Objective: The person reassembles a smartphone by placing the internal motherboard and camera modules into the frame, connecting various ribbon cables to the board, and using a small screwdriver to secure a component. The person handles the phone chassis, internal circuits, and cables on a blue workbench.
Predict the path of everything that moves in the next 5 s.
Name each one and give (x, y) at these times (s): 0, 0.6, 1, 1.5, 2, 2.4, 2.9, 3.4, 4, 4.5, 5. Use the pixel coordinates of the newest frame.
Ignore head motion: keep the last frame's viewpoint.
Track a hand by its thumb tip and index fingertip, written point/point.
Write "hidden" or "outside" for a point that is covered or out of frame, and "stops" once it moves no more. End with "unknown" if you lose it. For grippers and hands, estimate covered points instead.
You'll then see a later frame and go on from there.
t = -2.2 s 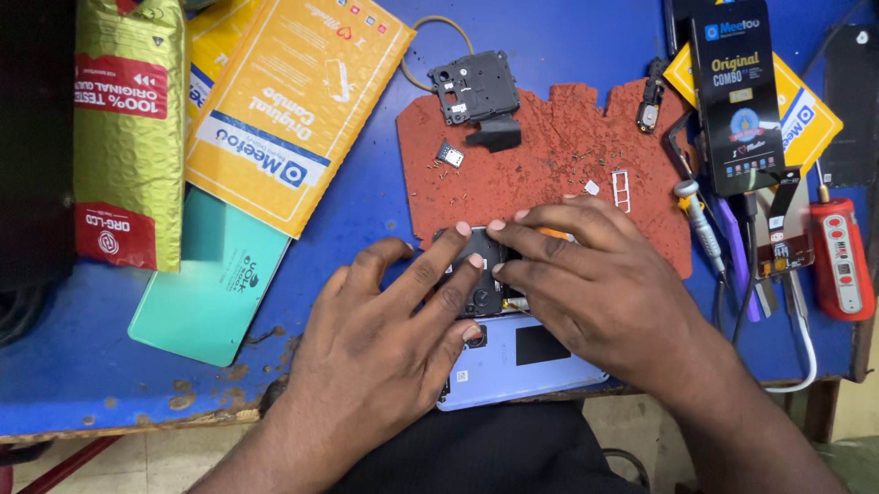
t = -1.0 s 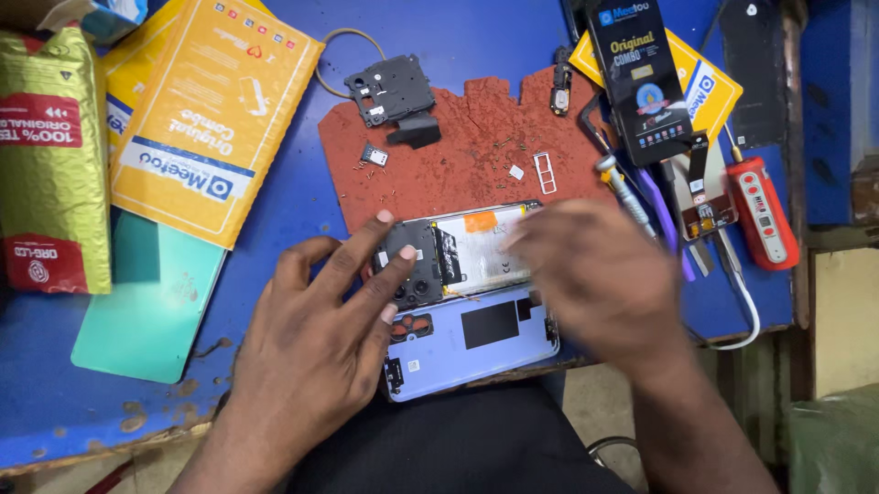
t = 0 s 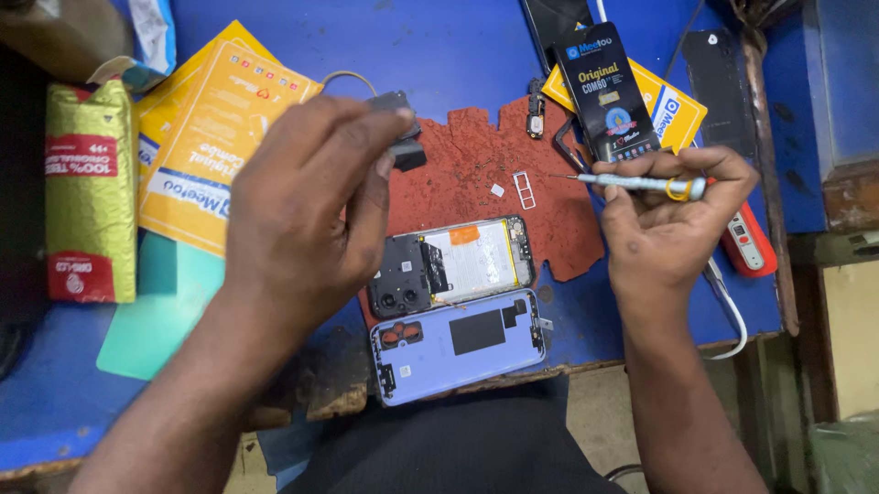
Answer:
small light-blue screwdriver with yellow band: (639, 182) (637, 175) (637, 195) (567, 227) (563, 234) (545, 226) (490, 235) (482, 240) (456, 233) (414, 230) (440, 237)
left hand: (384, 158)/(402, 119) (364, 177)/(380, 144) (406, 203)/(406, 181) (450, 240)/(437, 224) (445, 239)/(433, 225) (441, 239)/(429, 225) (391, 251)/(382, 233) (386, 239)/(385, 234) (386, 246)/(383, 236) stops
right hand: (612, 184)/(684, 162) (604, 175)/(666, 159) (605, 190)/(677, 185) (534, 232)/(612, 217) (530, 234)/(604, 219) (514, 232)/(587, 195) (470, 240)/(498, 215) (460, 246)/(489, 222) (434, 246)/(456, 211) (425, 252)/(444, 226) (433, 256)/(439, 222)

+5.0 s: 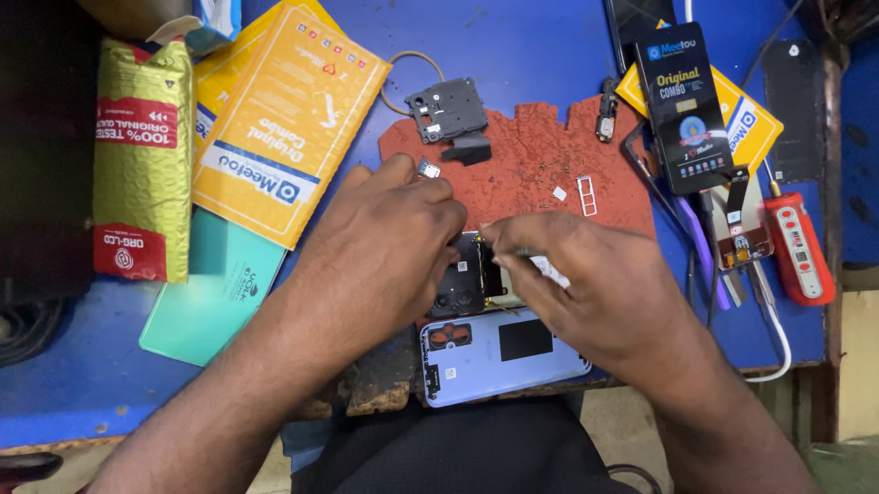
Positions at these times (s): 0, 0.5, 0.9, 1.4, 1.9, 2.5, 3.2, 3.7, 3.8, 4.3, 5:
small light-blue screwdriver with yellow band: (503, 247) (682, 178) (651, 191) (659, 196) (618, 237) (600, 254) (551, 323) (523, 317) (528, 309) (531, 337) (578, 281)
left hand: (443, 256)/(440, 245) (452, 251)/(440, 242) (453, 249)/(439, 241) (457, 247)/(447, 236) (489, 254)/(480, 233) (490, 255)/(482, 239) (447, 263)/(454, 236) (447, 263)/(454, 236) (450, 266)/(457, 236) (451, 267)/(461, 232) (453, 274)/(466, 228)
right hand: (495, 266)/(509, 234) (643, 179)/(729, 155) (611, 195)/(686, 170) (616, 195)/(697, 182) (575, 248)/(662, 223) (554, 253)/(643, 228) (524, 325)/(566, 314) (517, 336)/(545, 319) (513, 334)/(548, 314) (513, 341)/(541, 321) (546, 288)/(581, 249)

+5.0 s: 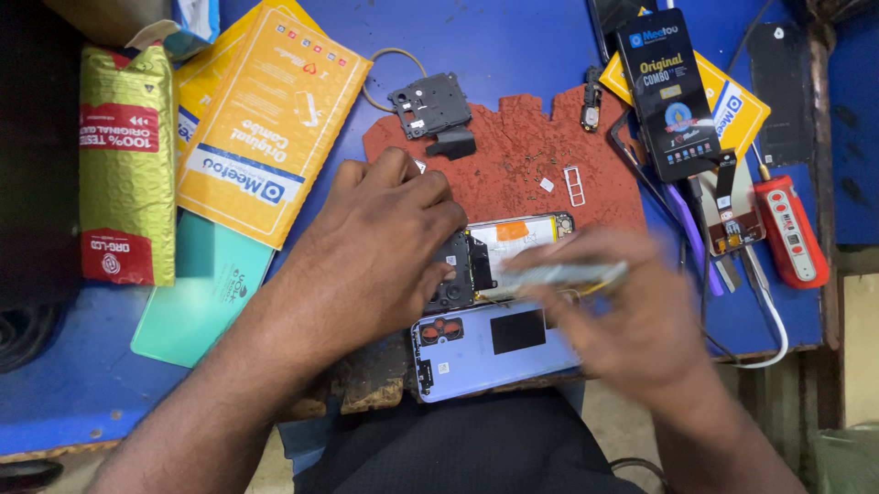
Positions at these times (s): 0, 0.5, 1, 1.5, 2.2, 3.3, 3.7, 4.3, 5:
small light-blue screwdriver with yellow band: (563, 276) (631, 195) (623, 223) (616, 230) (617, 232) (471, 226) (462, 227) (416, 248) (450, 237)
left hand: (442, 273)/(453, 228) (460, 258)/(457, 222) (501, 270)/(495, 230) (490, 261)/(484, 247) (489, 261)/(479, 244) (401, 144)/(390, 141) (385, 155)/(393, 141) (408, 161)/(385, 151) (414, 169)/(398, 156)
right hand: (533, 284)/(564, 244) (591, 202)/(659, 166) (585, 233)/(667, 192) (574, 241)/(658, 210) (571, 241)/(662, 219) (444, 239)/(478, 201) (431, 239)/(449, 205) (429, 256)/(440, 227) (434, 257)/(439, 219)

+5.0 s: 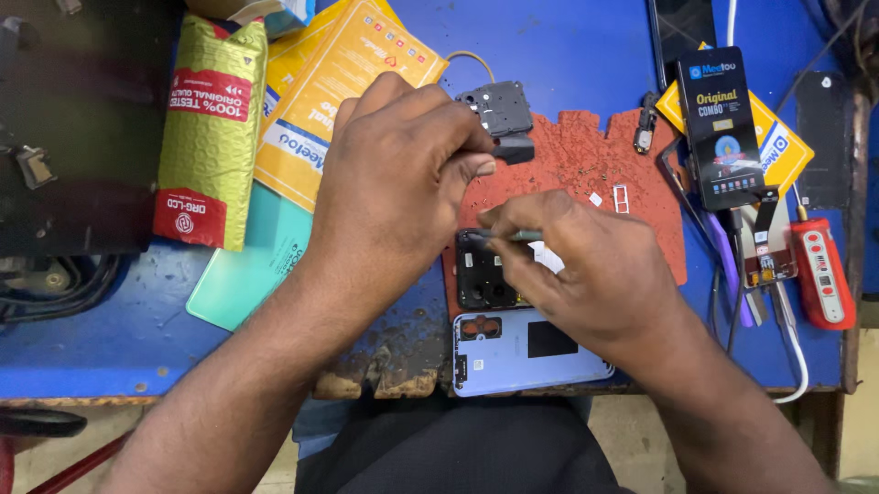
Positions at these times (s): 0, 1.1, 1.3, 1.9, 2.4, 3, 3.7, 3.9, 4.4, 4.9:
small light-blue screwdriver with yellow band: (514, 235) (649, 220) (646, 217) (529, 312) (498, 303) (502, 323) (505, 323) (487, 309) (506, 307) (669, 233)
left hand: (489, 166)/(478, 151) (522, 218)/(488, 201) (529, 237)/(499, 203) (507, 119)/(493, 111) (508, 125)/(493, 127) (328, 346)/(345, 365) (284, 458)/(296, 455) (295, 461)/(305, 453) (388, 485)/(360, 450) (460, 195)/(407, 288)
right hand: (493, 253)/(508, 216) (598, 217)/(709, 207) (589, 215)/(705, 194) (502, 320)/(539, 308) (483, 324)/(515, 298) (476, 326)/(491, 306) (482, 323)/(493, 292) (488, 325)/(494, 296) (479, 322)/(493, 287) (608, 243)/(670, 216)

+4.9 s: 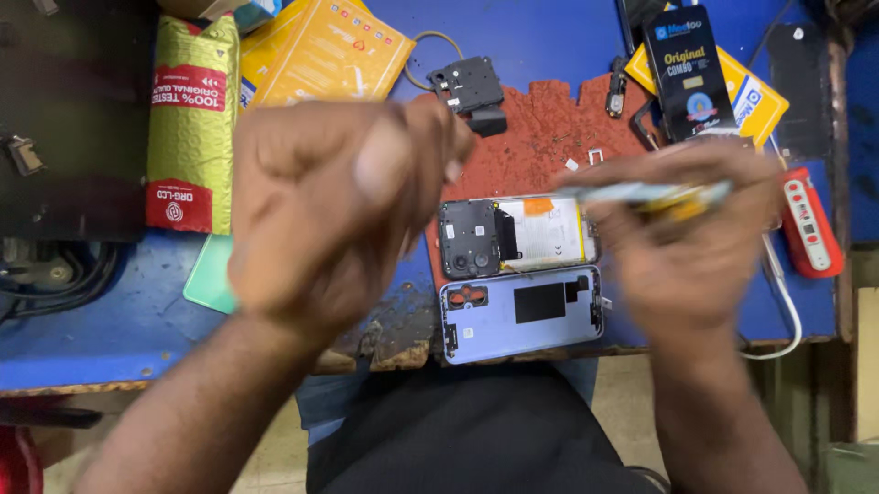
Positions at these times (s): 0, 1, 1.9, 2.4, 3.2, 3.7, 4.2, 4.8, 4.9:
small light-blue screwdriver with yellow band: (646, 193) (664, 149) (568, 220) (563, 223) (563, 224) (553, 267) (511, 277) (527, 279) (513, 274)
left hand: (394, 150)/(372, 255) (425, 35)/(437, 33) (428, 33)/(437, 30) (425, 37)/(439, 29) (423, 39)/(437, 30) (428, 38)/(438, 33) (432, 47)/(441, 45) stops
right hand: (587, 209)/(644, 176) (626, 154)/(694, 131) (547, 241)/(588, 181) (545, 241)/(582, 184) (544, 241)/(582, 185) (524, 279)/(567, 243) (504, 286)/(536, 261) (492, 288)/(520, 263) (494, 286)/(525, 257)

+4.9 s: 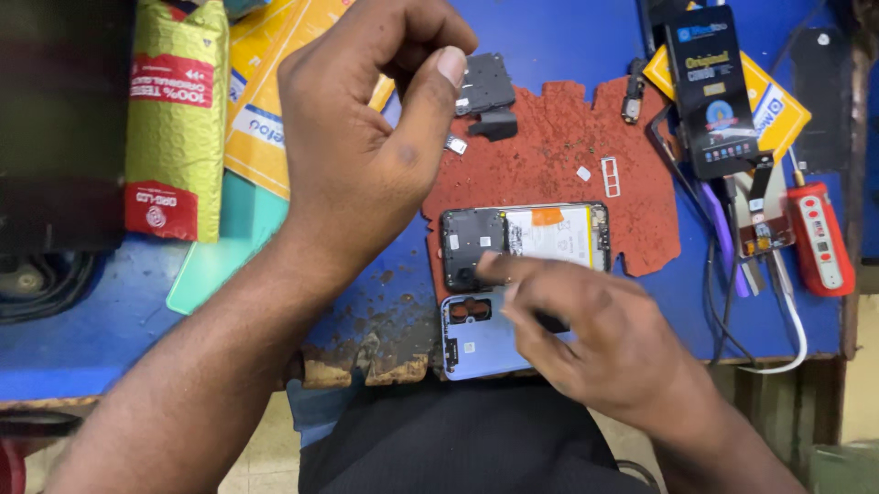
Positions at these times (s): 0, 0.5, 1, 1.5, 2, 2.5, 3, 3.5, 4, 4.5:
small light-blue screwdriver with yellow band: (519, 295) (530, 304) (662, 161) (680, 169) (590, 214) stops
right hand: (498, 305)/(533, 279) (498, 311)/(529, 279) (624, 168)/(697, 137) (638, 169)/(724, 148) (566, 234)/(619, 183) stops

